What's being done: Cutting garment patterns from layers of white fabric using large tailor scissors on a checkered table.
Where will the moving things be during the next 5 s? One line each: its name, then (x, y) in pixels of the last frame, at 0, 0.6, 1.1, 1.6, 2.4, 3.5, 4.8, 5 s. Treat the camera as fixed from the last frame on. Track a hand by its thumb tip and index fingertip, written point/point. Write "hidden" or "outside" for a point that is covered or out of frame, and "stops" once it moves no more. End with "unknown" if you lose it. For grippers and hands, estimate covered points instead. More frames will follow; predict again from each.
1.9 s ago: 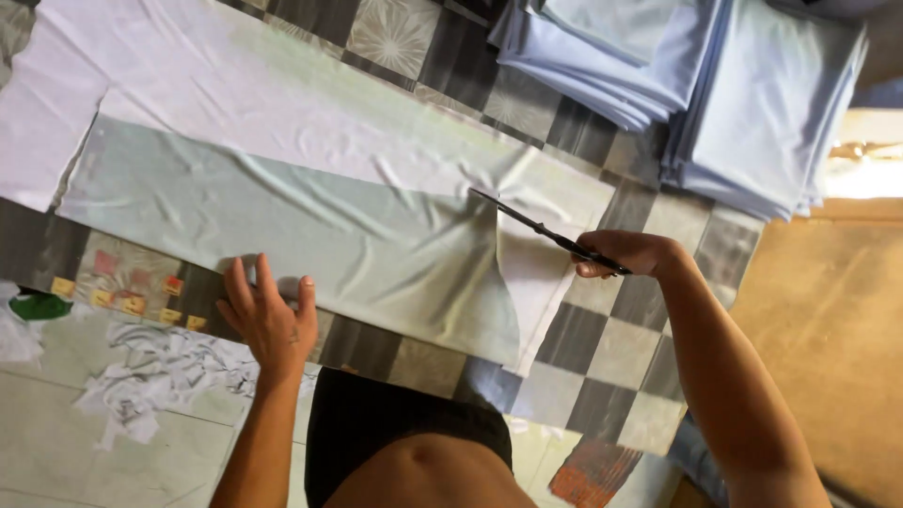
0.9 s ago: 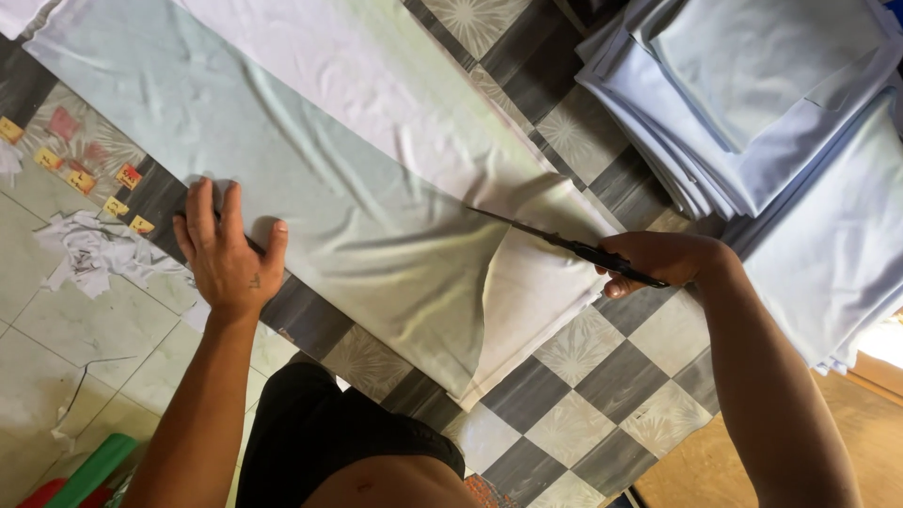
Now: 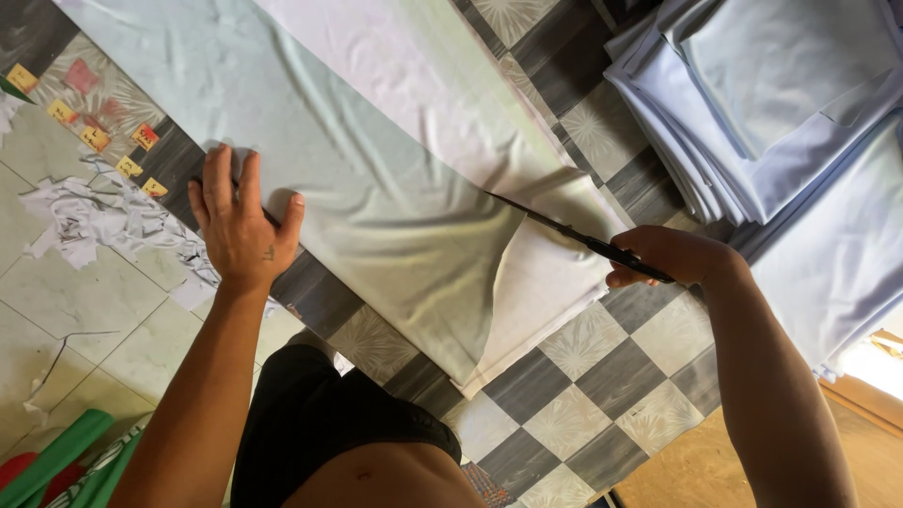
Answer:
large black tailor scissors: (578, 237) (570, 231) (562, 228) (557, 226) (526, 213) (498, 187) (460, 163) (451, 155)
right hand: (606, 287)/(624, 278) (601, 281)/(617, 272) (585, 279)/(607, 270) (582, 275)/(603, 270) (545, 261)/(566, 256) (511, 240)/(539, 238) (470, 211)/(497, 214) (461, 204)/(490, 205)

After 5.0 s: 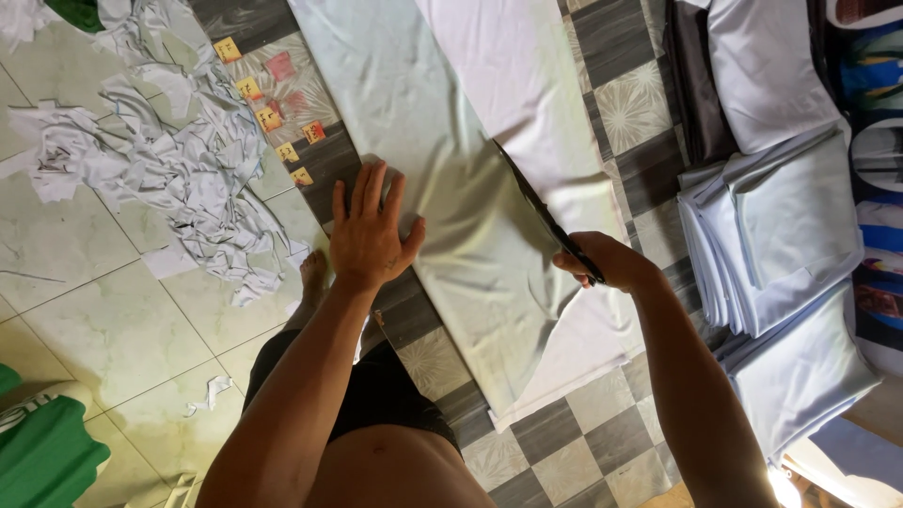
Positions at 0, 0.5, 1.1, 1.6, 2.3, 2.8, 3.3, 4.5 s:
large black tailor scissors: (550, 222) (538, 207) (528, 189) (516, 165) (498, 139) (487, 123) (475, 109) (452, 57)
right hand: (550, 263)/(570, 270) (537, 247)/(558, 255) (523, 229)/(547, 238) (513, 206)/(537, 214) (496, 181)/(521, 188) (480, 164)/(508, 174) (465, 144)/(496, 158) (444, 93)/(477, 111)

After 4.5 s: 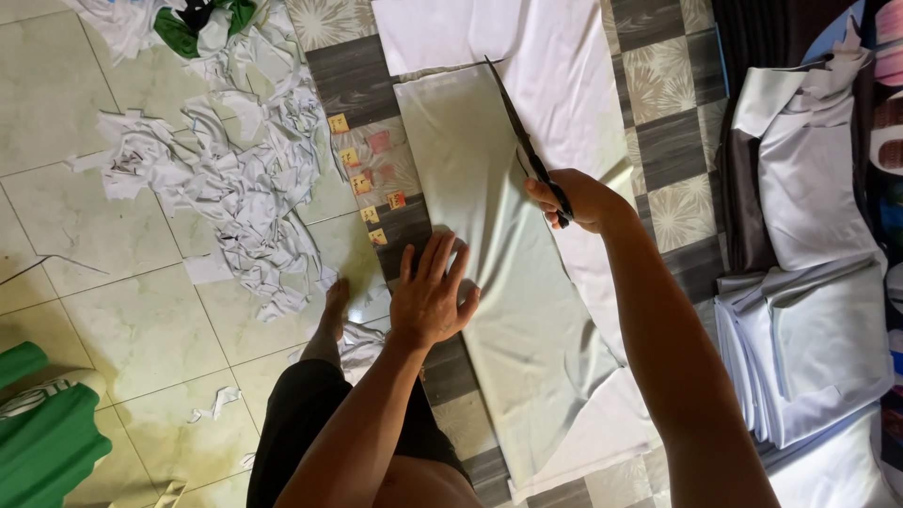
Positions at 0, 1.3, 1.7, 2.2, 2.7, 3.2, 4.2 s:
large black tailor scissors: (531, 152) (528, 144) (508, 145) (497, 142) (500, 159) (543, 427) outside
pale green sleeve piece: (504, 268) (504, 268) (504, 268) (504, 268) (504, 268) (504, 300) (515, 350)
left hand: (477, 288)/(468, 246) (477, 288)/(468, 245) (477, 288)/(467, 246) (477, 289)/(466, 247) (476, 290)/(466, 248) (448, 265)/(434, 232) (498, 337)/(510, 331)
right hand: (519, 182)/(545, 199) (512, 164)/(531, 188) (493, 157)/(503, 191) (481, 150)/(488, 189) (482, 168)/(487, 208) (515, 433)/(515, 453) (477, 491)/outside

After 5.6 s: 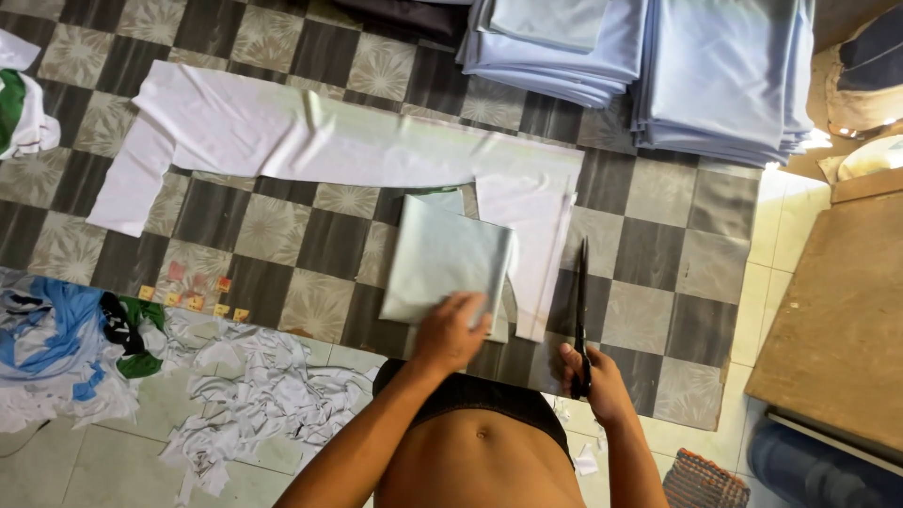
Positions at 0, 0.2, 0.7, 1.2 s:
large black tailor scissors: (581, 327) (604, 321) (633, 294) (627, 293)
pale green sleeve piece: (449, 268) (451, 268) (456, 274) (466, 253)
left hand: (480, 313)/(475, 295) (405, 295)/(382, 278) (416, 304)/(424, 299) (454, 228)/(466, 218)
right hand: (562, 346)/(575, 370) (577, 350)/(596, 362) (609, 347)/(637, 333) (486, 261)/(480, 258)

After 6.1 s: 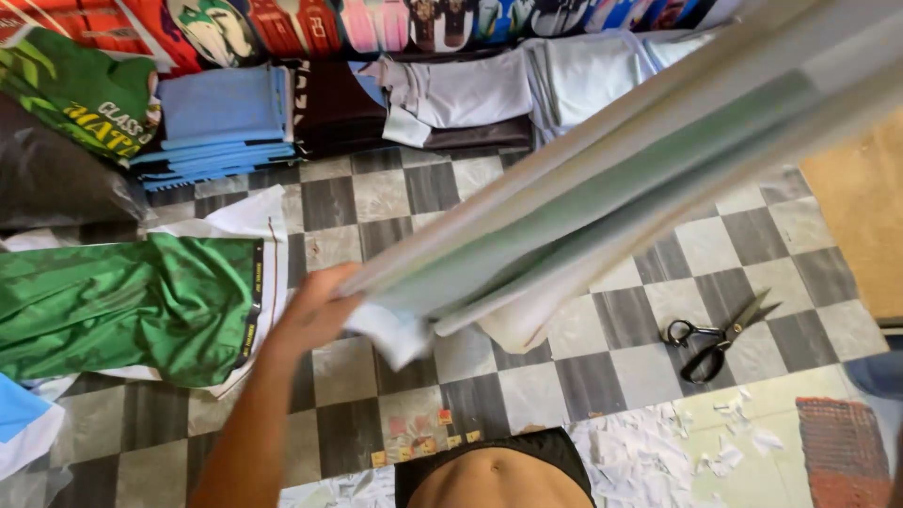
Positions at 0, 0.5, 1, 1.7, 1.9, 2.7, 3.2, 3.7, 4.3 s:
white fabric sheet with green sleeve print: (593, 205) (448, 226) (488, 232) (469, 260) (478, 268) (519, 330) (484, 320) (469, 307) (472, 280)
left hand: (365, 307)/(374, 280) (128, 162)/(132, 146) (160, 317)/(164, 305) (312, 415)/(299, 402) (286, 426)/(279, 420) (142, 473)/(137, 461) (281, 317)/(277, 313) (286, 281)/(283, 279) (288, 243)/(285, 243)

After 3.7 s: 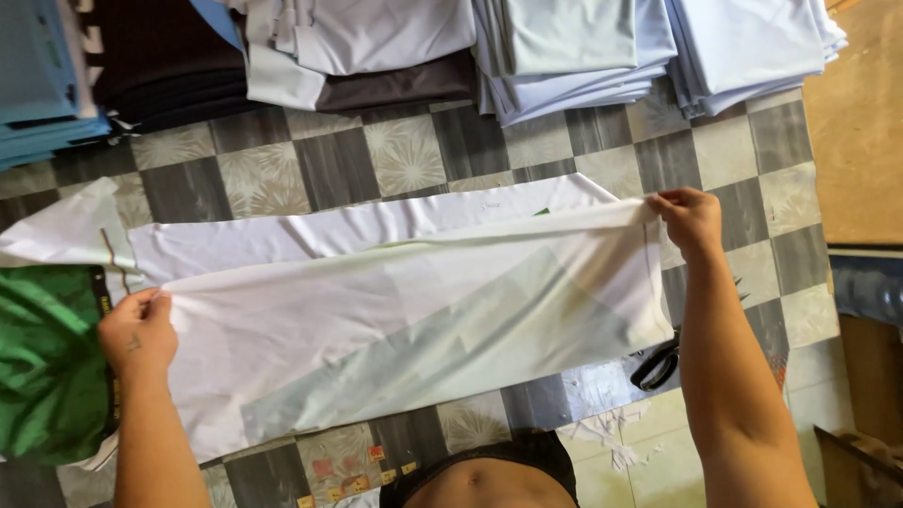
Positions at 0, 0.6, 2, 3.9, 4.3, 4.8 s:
white fabric sheet with green sleeve print: (402, 313) (405, 282) (408, 294) (418, 303) (417, 303) (395, 311)
left hand: (164, 291)/(160, 286) (153, 242)/(149, 240) (275, 416)/(233, 405) (242, 448)/(201, 450) (193, 427)/(160, 419) (166, 328)/(149, 308)
right hand: (650, 197)/(654, 197) (646, 144)/(647, 147) (655, 270)/(674, 253) (692, 307)/(684, 302) (675, 304)/(677, 304) (624, 195)/(618, 184)

